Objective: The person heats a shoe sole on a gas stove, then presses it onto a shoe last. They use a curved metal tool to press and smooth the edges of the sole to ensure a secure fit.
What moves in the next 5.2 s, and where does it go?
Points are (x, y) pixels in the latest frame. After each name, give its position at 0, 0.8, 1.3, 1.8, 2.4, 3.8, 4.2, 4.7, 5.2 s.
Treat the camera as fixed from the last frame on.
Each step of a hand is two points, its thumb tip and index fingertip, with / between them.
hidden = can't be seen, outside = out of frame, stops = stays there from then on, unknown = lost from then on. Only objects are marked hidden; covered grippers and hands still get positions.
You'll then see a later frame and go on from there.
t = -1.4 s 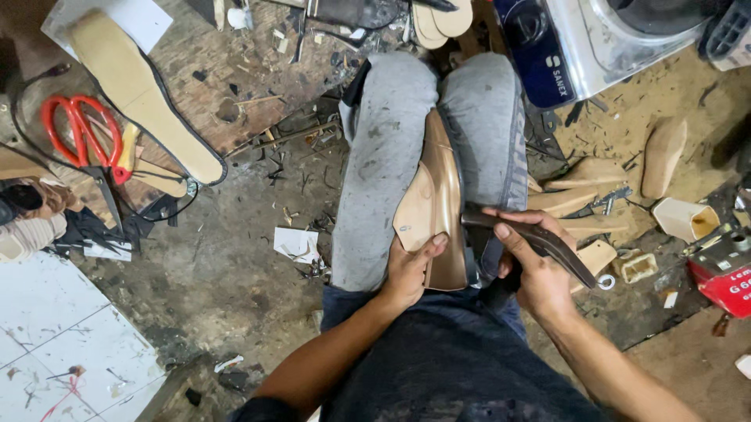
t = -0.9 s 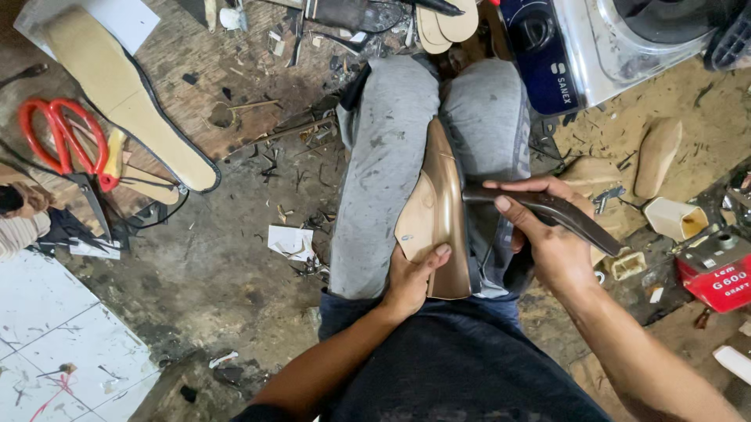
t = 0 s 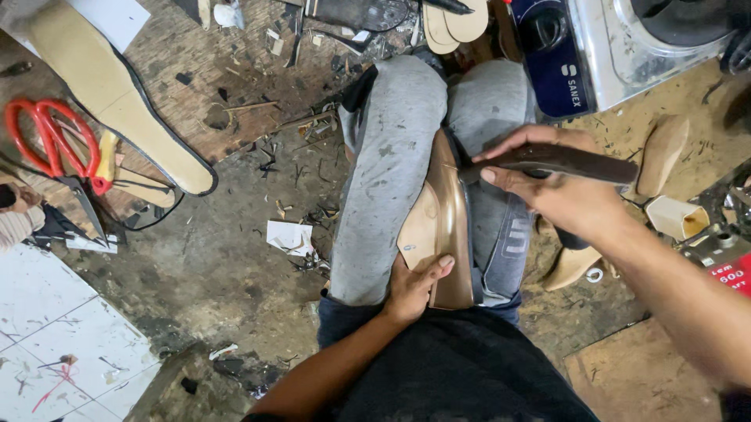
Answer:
bronze shoe on wooden last with black sole: (441, 223) (433, 219) (475, 196) (489, 114) (479, 117) (477, 122) (459, 114) (471, 132) (480, 119)
curved metal hammer tool with black handle: (554, 164) (555, 184) (581, 236) outside (624, 203) (642, 167) (585, 153) (654, 232) (619, 207)
left hand: (445, 262)/(435, 236) (439, 257)/(437, 230) (403, 205)/(397, 158) (400, 77)/(399, 64) (399, 72)/(396, 60) (410, 85)/(406, 79) (406, 76)/(408, 69) (399, 78)/(399, 77) (411, 70)/(409, 66)
right hand: (482, 175)/(482, 158) (501, 172)/(506, 165) (539, 230)/(548, 218) (737, 365)/(718, 328) (569, 202)/(557, 204) (554, 155)/(558, 123) (499, 147)/(502, 113) (579, 200)/(590, 179) (545, 178)/(558, 146)

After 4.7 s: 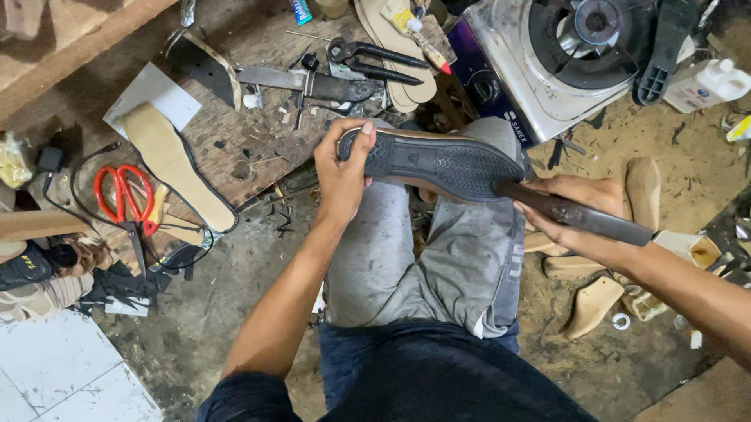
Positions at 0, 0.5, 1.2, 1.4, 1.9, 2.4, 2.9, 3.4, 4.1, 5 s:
bronze shoe on wooden last with black sole: (429, 164) (433, 154) (436, 149) (446, 151) (447, 148) (444, 149) (448, 155) (439, 172) outside outside
curved metal hammer tool with black handle: (571, 213) (525, 188) (457, 146) (738, 336) (478, 218) (468, 172) (560, 221) (519, 270) (491, 298) (491, 298)
left hand: (368, 130)/(370, 130) (376, 123)/(376, 122) (368, 119)/(382, 122) (370, 119)/(384, 121) (361, 115)/(381, 117) (351, 117)/(381, 119) (365, 118)/(380, 126) (352, 148)/(370, 136) (244, 111)/(223, 81) (342, 19)/outside
right hand: (521, 205)/(526, 188) (482, 185)/(486, 160) (434, 172)/(440, 147) (567, 291)/(574, 228) (465, 232)/(465, 207) (445, 196)/(451, 191) (541, 230)/(540, 227) (537, 270)/(518, 260) (458, 242)/(462, 238) (457, 214)/(461, 226)

